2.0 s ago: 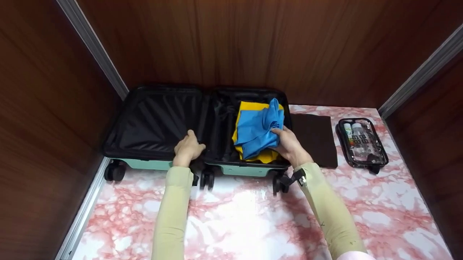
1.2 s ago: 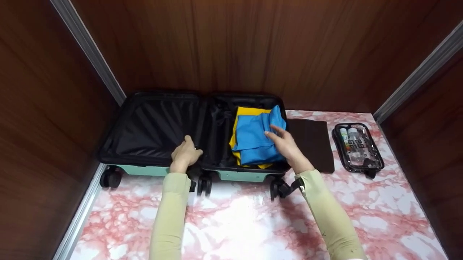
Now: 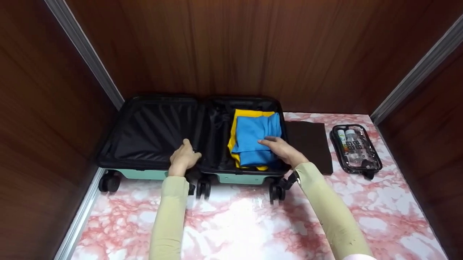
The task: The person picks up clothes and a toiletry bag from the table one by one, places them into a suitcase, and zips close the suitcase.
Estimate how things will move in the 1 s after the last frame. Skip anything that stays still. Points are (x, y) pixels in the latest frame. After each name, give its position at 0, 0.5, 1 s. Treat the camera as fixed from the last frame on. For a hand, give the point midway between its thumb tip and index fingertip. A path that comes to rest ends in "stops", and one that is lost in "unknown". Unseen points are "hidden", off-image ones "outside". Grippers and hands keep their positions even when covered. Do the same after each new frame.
right hand: (265, 137) (271, 130) (300, 116)

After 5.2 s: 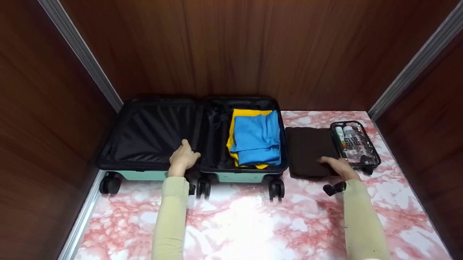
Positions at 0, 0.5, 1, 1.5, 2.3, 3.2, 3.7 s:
dark brown folded garment: (311, 152) (309, 154) (311, 153) (310, 153) (309, 152) (311, 143) (311, 142)
right hand: (327, 159) (322, 158) (323, 156) (327, 154) (327, 147) (321, 139) (321, 136)

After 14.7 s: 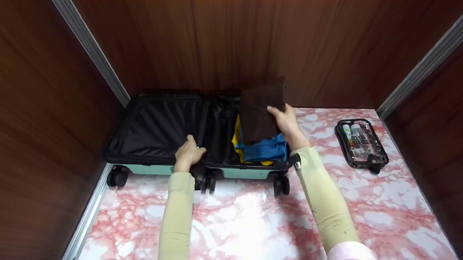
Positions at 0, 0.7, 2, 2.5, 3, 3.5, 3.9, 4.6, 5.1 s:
dark brown folded garment: (261, 113) (261, 133) stops
right hand: (272, 104) (282, 125) (285, 131) (286, 138) (285, 132) (284, 136) (283, 134) (305, 124) (322, 129)

